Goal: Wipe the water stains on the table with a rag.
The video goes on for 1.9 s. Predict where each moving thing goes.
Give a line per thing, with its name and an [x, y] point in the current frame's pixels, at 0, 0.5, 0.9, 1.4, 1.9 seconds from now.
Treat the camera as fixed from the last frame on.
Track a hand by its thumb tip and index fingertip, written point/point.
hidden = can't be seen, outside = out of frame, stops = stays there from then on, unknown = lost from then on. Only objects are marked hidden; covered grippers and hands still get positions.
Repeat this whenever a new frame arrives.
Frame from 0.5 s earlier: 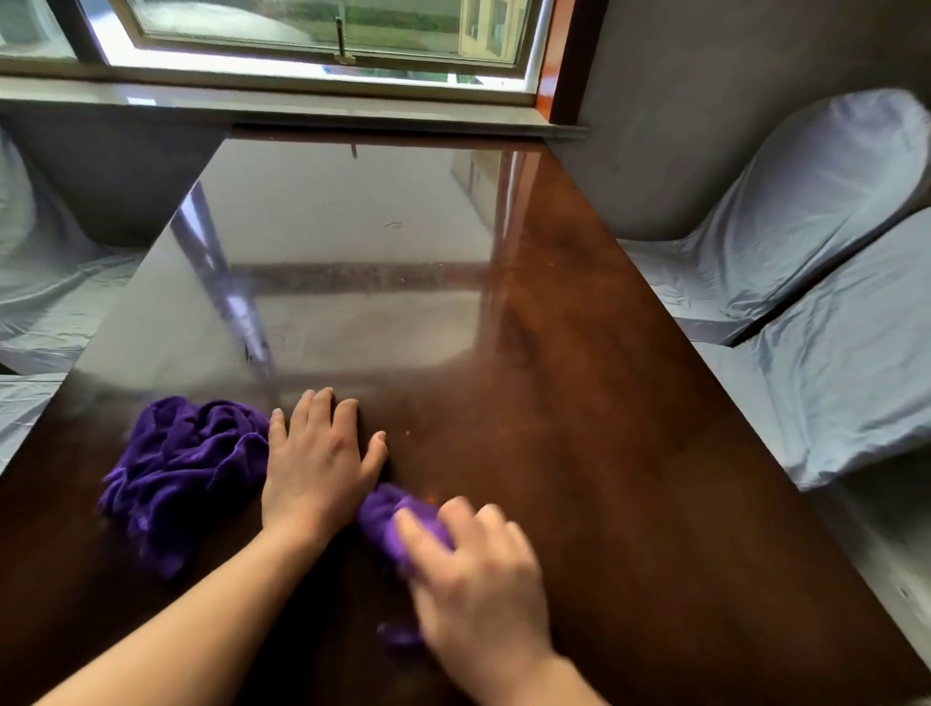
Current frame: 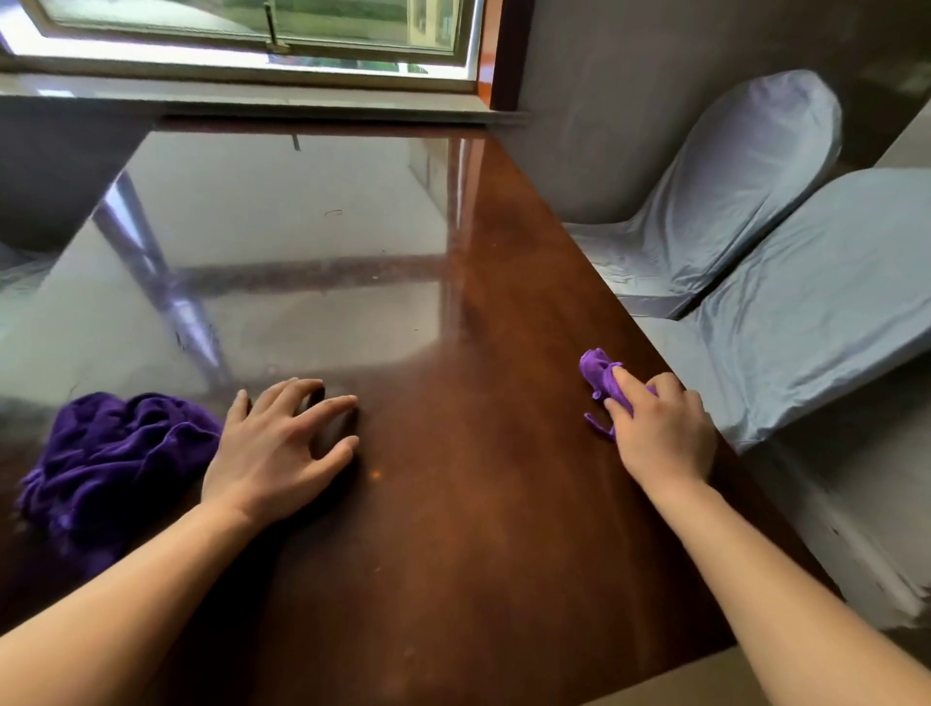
small bright purple rag: [608, 384] [465, 527] [289, 548] outside outside
left hand: [351, 440]/[352, 400] [339, 487]/[342, 439] [86, 683]/[121, 609] outside outside
right hand: [606, 406]/[619, 380] [489, 554]/[487, 502] [298, 613]/[309, 545] outside [9, 457]/[46, 430]

